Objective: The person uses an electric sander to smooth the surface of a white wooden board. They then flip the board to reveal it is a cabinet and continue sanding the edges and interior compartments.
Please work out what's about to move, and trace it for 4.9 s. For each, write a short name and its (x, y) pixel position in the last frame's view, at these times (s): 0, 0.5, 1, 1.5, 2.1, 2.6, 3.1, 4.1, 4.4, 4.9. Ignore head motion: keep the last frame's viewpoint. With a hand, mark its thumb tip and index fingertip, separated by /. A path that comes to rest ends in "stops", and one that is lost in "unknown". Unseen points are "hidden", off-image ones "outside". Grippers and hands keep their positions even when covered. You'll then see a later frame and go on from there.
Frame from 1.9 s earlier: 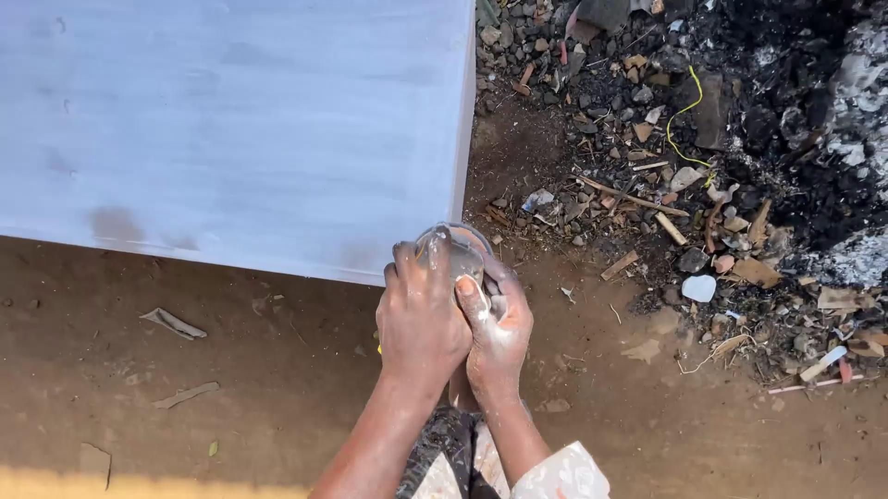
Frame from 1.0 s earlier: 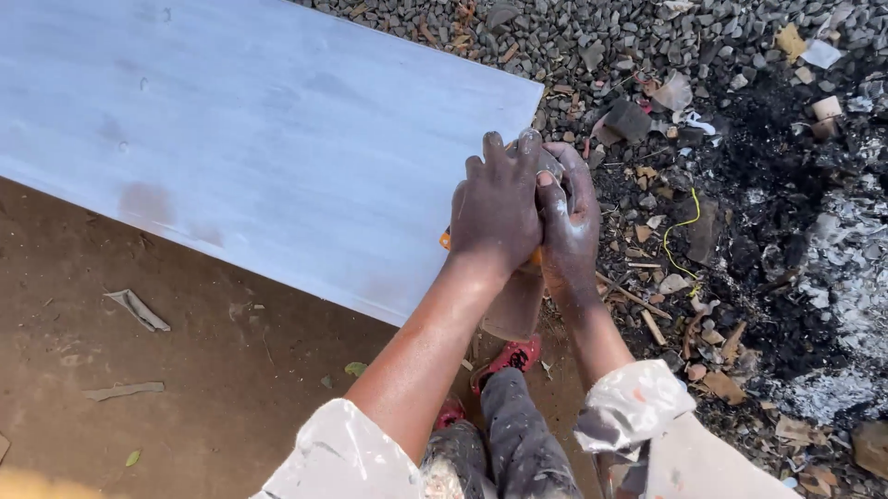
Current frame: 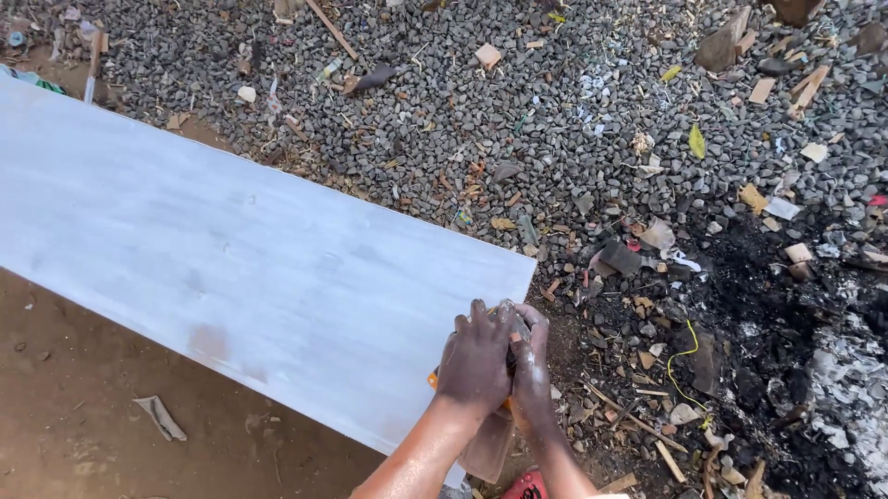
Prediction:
orange and grey electric sander: (491, 363) (469, 395) (468, 398) (465, 398) outside outside outside outside outside (428, 494)
left hand: (501, 352)/(508, 304) (465, 397)/(472, 338) (466, 384)/(463, 327) (463, 388)/(459, 330) outside/(381, 469) outside/(428, 466) outside/(446, 456) outside/(453, 462) outside/(445, 478) outside/(443, 448)
right hand: (528, 339)/(515, 309) (499, 375)/(476, 344) (485, 371)/(485, 348) (483, 374)/(489, 353) outside/(405, 484) (423, 489)/(445, 497) outside outside outside outside

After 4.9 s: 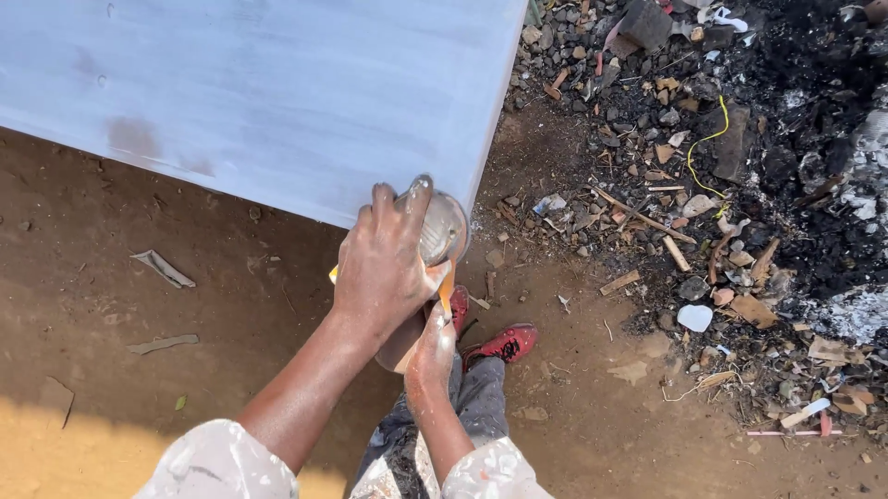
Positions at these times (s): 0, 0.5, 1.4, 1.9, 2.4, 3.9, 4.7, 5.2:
orange and grey electric sander: (420, 254) (420, 238) (509, 42) (515, 11) (493, 8) outside outside outside
left hand: (446, 261)/(424, 182) (454, 245)/(432, 165) (547, 18)/outside outside (527, 2)/outside (603, 5)/outside outside outside
right hand: (443, 307)/(424, 296) (444, 293)/(430, 271) (531, 93)/(495, 111) (532, 60)/(492, 109) (514, 56)/(475, 125) (571, 27)/(542, 81) (418, 42)/outside (432, 26)/outside

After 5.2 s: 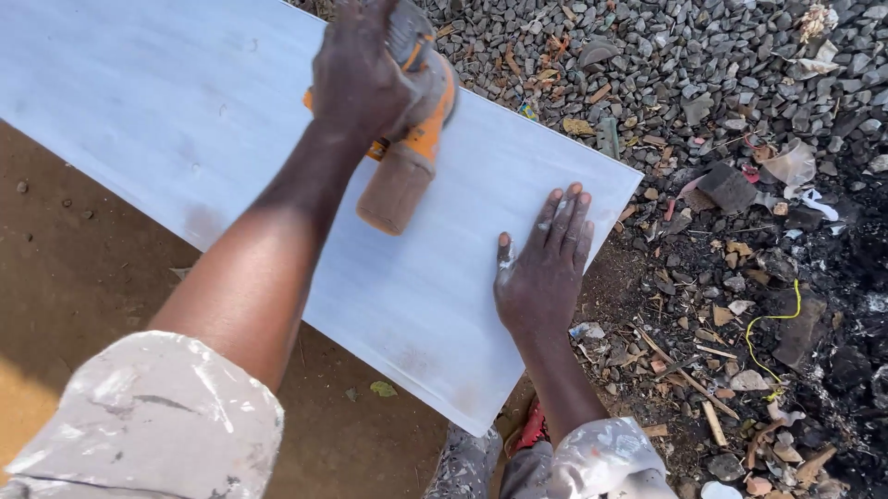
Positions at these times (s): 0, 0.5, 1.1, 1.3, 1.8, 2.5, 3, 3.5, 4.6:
orange and grey electric sander: (402, 94) (489, 325) (356, 202) (405, 188) (178, 22) (365, 180) (488, 288) (188, 141) (407, 375)
left hand: (426, 65)/outside (507, 349)/(530, 278) (383, 160)/(334, 108) (441, 178)/(413, 97) outside (402, 161)/(359, 80) (517, 279)/(529, 223) (208, 124)/(152, 49) (444, 395)/(431, 307)
right hand: (506, 231)/(558, 191) (593, 243)/(611, 190) (548, 201)/(606, 159) (486, 227)/(541, 196) (373, 152)/(434, 107) (527, 192)/(570, 146) (556, 244)/(573, 194) (312, 209)/(364, 166) (518, 328)/(540, 265)

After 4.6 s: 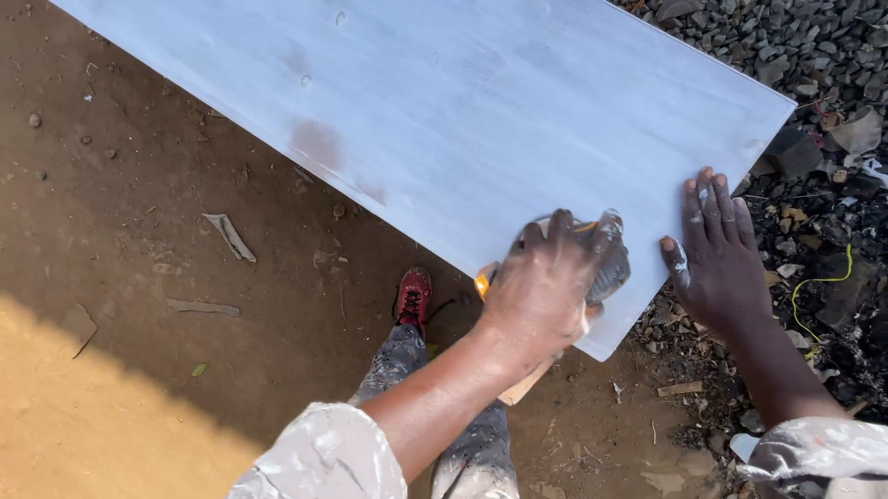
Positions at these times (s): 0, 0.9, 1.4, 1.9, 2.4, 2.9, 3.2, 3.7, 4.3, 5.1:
orange and grey electric sander: (562, 284) (299, 172) (455, 288) (439, 289) (457, 264) (461, 271) (466, 271) (480, 276) (497, 278) (486, 279)
left hand: (593, 305)/(604, 211) (313, 161)/(292, 96) (456, 332)/(532, 275) (438, 335)/(507, 299) (453, 308)/(529, 285) (455, 305)/(529, 294) (453, 305)/(532, 297) (466, 311)/(550, 308) (486, 304)/(562, 302) (475, 310)/(555, 306)
right hand: (664, 244)/(689, 183) (480, 313)/(533, 279) (521, 369)/(578, 336) (403, 312)/(407, 292) (413, 271)/(388, 285) (426, 281)/(419, 243) (430, 286)/(428, 238) (442, 280)/(446, 246) (459, 274)/(454, 258) (453, 289)/(460, 246)

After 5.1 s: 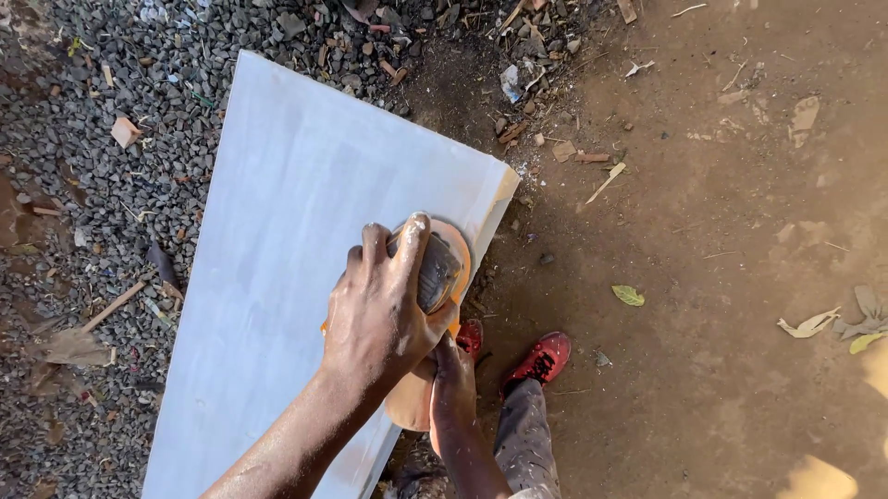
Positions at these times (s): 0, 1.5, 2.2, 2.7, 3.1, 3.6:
orange and grey electric sander: (419, 298) (427, 286) (450, 240) (483, 249) (361, 424) (363, 333)
left hand: (449, 310)/(425, 230) (453, 297)/(431, 220) (483, 256)/(460, 155) (522, 260)/(505, 160) (381, 449)/(343, 384) (383, 344)/(343, 276)
right hand: (439, 328)/(402, 319) (446, 318)/(407, 322) (465, 273)/(435, 271) (488, 330)/(484, 265) (451, 381)/(451, 374) (453, 243)/(458, 226)

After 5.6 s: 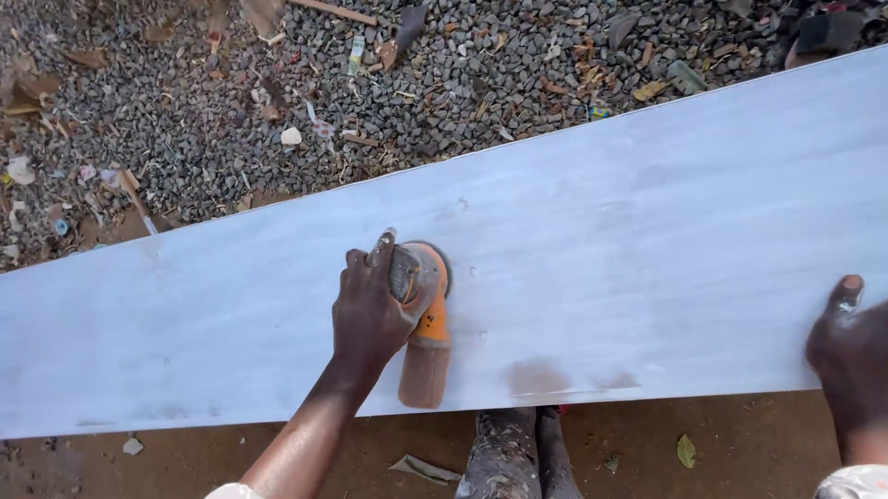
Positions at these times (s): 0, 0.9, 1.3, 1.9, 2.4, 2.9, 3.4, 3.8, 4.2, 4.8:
orange and grey electric sander: (411, 298) (187, 390) (357, 318) (445, 318) (434, 339) (382, 347) (137, 410) (42, 399) (94, 407) (204, 344)
left hand: (427, 281)/(390, 232) (200, 372)/(160, 339) (387, 317)/(376, 264) (475, 318)/(476, 258) (463, 331)/(458, 272) (407, 342)/(383, 288) (152, 382)/(101, 364) (39, 380)/outside (112, 384)/(57, 364) (209, 318)/(188, 299)
right hand: (841, 276)/(842, 339) (375, 318)/(399, 269) (496, 280)/(527, 243) (517, 278)/(532, 240) (520, 276)/(532, 241) (507, 275)/(526, 240) (238, 375)/(245, 336) (169, 363)/(168, 326) (174, 357)/(165, 323) (290, 303)/(310, 270)

